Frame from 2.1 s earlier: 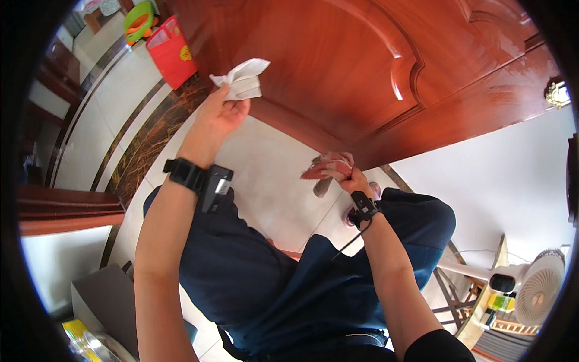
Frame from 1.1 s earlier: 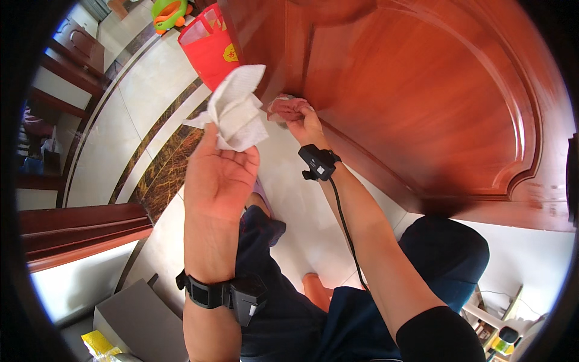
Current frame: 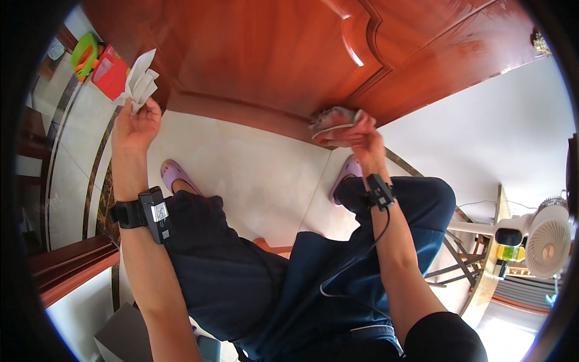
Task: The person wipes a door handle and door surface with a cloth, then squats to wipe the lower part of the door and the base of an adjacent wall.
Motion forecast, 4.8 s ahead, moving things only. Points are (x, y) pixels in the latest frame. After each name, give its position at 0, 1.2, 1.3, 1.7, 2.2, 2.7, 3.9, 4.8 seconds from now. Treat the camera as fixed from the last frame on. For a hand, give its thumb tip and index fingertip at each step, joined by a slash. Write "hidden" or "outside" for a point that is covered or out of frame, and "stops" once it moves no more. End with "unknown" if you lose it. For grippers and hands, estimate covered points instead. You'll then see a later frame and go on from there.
white paper wipe: (140, 83) (153, 73) (153, 72) (173, 84) (164, 89) (168, 87) (177, 101) (176, 103)
red and beige cloth: (338, 127) (298, 148) (301, 144) (347, 129) (444, 93) (345, 100) (302, 34) (432, 85)
left hand: (129, 98)/(139, 93) (141, 88)/(158, 82) (141, 88)/(156, 82) (157, 96)/(167, 93) (152, 99)/(161, 97) (150, 99)/(160, 95) (160, 113)/(170, 107) (160, 109)/(168, 107)
right hand: (369, 121)/(364, 114) (308, 140)/(306, 138) (316, 138)/(315, 137) (373, 123)/(372, 123) (477, 88)/(469, 78) (350, 89)/(356, 83) (332, 2)/(339, 0) (464, 54)/(458, 47)

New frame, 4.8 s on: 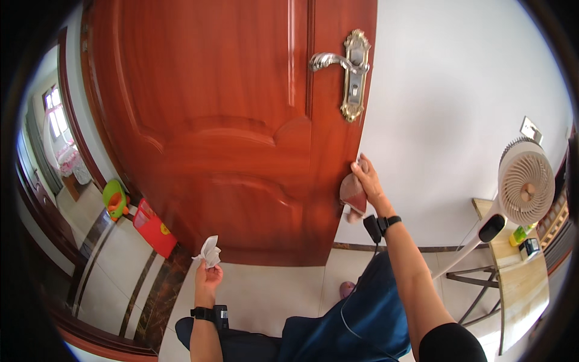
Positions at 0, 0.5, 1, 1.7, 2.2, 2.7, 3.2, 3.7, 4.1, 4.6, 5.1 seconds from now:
white paper wipe: (210, 252) (209, 270) (218, 290) (214, 298) (187, 317) outside outside outside outside (178, 344) (164, 344)
red and beige cloth: (353, 195) (357, 198) (358, 195) (361, 236) (360, 299) outside outside (127, 347) outside (203, 360) (198, 355)
red-brown wooden door: (235, 113) (235, 113) (263, 195) (264, 186) (237, 190) (176, 231) (95, 265) (84, 241) (97, 251) stops
left hand: (200, 255)/(205, 254) (200, 277)/(207, 275) (208, 296)/(215, 294) (205, 307)/(210, 304) (180, 324)/(184, 318) outside outside outside outside (171, 355)/(175, 343) (164, 350)/(168, 341)
right hand: (357, 163)/(362, 155) (361, 160)/(357, 161) (362, 155)/(357, 159) (348, 200)/(350, 197) (334, 288)/(336, 273) outside/(253, 357) outside (104, 337)/(102, 326) (156, 357)/(161, 354) (181, 337)/(180, 323) (202, 356)/(200, 347)

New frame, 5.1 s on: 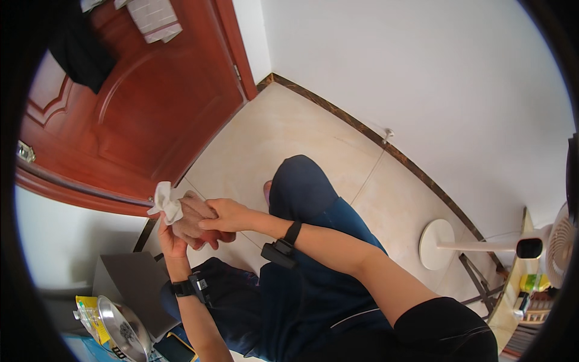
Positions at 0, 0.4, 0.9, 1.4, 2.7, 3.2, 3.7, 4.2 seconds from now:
white paper wipe: (166, 203) (165, 185) (160, 162) (258, 130) (375, 102) (378, 79) (368, 149) (361, 150)
red and beige cloth: (199, 224) (208, 206) (211, 209) (312, 174) (307, 148) (316, 78) (288, 101) (304, 112)
left hand: (162, 211)/(172, 200) (173, 212)/(185, 199) (170, 196)/(179, 182) (244, 136)/(261, 134) (302, 109)/(314, 117) (309, 48)/(318, 55) (282, 82)/(289, 87) (303, 96)/(308, 103)
right hand: (202, 226)/(205, 213) (201, 200)/(189, 182) (210, 184)/(212, 181) (310, 158)/(304, 153) (389, 104)/(378, 105) (381, 81)/(378, 76) (367, 152)/(370, 150) (369, 153)/(369, 154)

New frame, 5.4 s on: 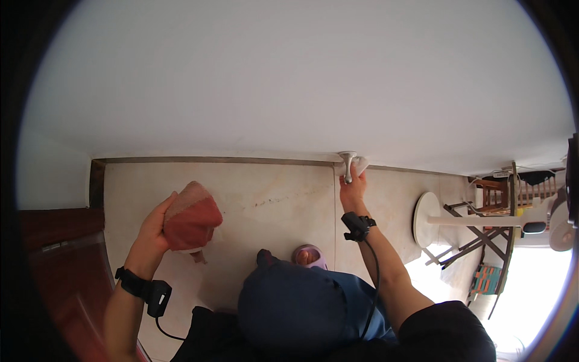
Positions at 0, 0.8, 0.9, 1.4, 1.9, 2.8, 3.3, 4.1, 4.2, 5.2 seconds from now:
white paper wipe: (356, 166) (267, 162) (251, 163) (251, 155) (193, 151) (128, 159) (111, 162) (102, 206) (105, 215) (105, 152)
red and beige cloth: (192, 219) (195, 218) (195, 219) (185, 222) (183, 226) (188, 242) (189, 243) (189, 245) (189, 242) (184, 234)
left hand: (177, 192)/(190, 192) (179, 190)/(192, 191) (178, 191)/(191, 191) (168, 199)/(182, 200) (163, 207)/(175, 207) (174, 237)/(160, 241) (176, 237)/(162, 242) (172, 233)/(161, 238) (171, 235)/(161, 239) (171, 227)/(157, 234)
right hand: (350, 166)/(354, 161) (249, 175)/(268, 153) (237, 177)/(253, 152) (259, 172)/(250, 157) (208, 171)/(197, 156) (145, 173)/(133, 162) (126, 176)/(116, 168) (116, 220)/(109, 216) (117, 220)/(111, 217) (123, 168)/(116, 159)

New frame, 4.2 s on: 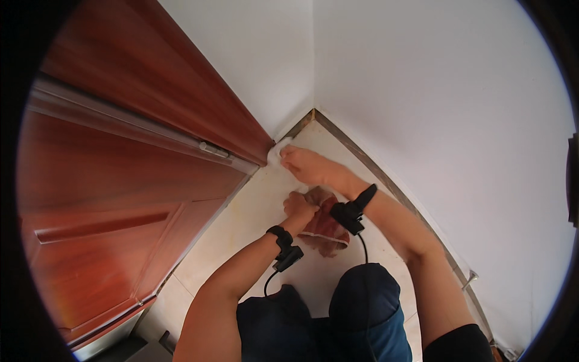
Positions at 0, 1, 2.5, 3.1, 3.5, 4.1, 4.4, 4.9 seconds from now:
white paper wipe: (279, 152) (318, 99) (363, 203) (373, 216) (408, 235) (355, 240) (440, 253) (463, 247)
red and beige cloth: (323, 223) (326, 215) (319, 210) (322, 192) stops
left hand: (314, 206)/(301, 200) (322, 203)/(302, 194) (315, 196)/(301, 191) (363, 219)/(359, 210) (358, 223)/(350, 217) (360, 212)/(356, 215) (344, 207)/(344, 209) (334, 208)/(334, 212)
right hand: (289, 168)/(284, 159) (327, 130)/(325, 115) (388, 213)/(390, 221) (386, 224)/(379, 206) (417, 241)/(415, 233) (364, 255)/(358, 247) (450, 253)/(449, 248) (454, 242)/(462, 244)

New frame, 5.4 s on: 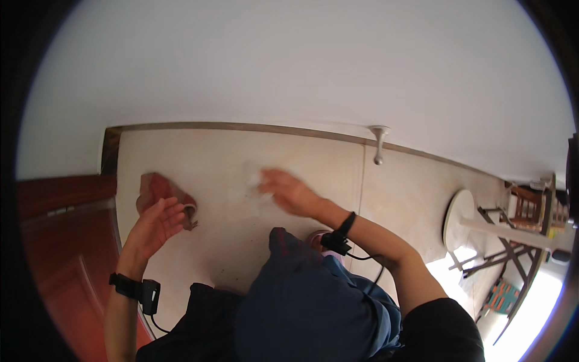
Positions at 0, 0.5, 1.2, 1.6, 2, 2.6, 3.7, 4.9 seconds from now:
white paper wipe: (254, 181) (219, 221) (210, 174) (173, 135) (128, 135) (121, 195) (140, 157) (134, 164)
red and beige cloth: (163, 195) (170, 205) (159, 224) (149, 245) (140, 243) stops
left hand: (160, 198)/(175, 199) (158, 191)/(156, 185) (156, 229)/(143, 219) (140, 241)/(135, 242) (132, 235)/(127, 239) (135, 235)/(129, 237) (135, 231)/(131, 233) (133, 242)/(126, 236)
right hand: (277, 194)/(264, 188) (246, 207)/(229, 207) (231, 178)/(219, 169) (184, 156)/(174, 138) (141, 150)/(127, 137) (134, 183)/(123, 190) (136, 147)/(137, 147) (147, 183)/(136, 176)

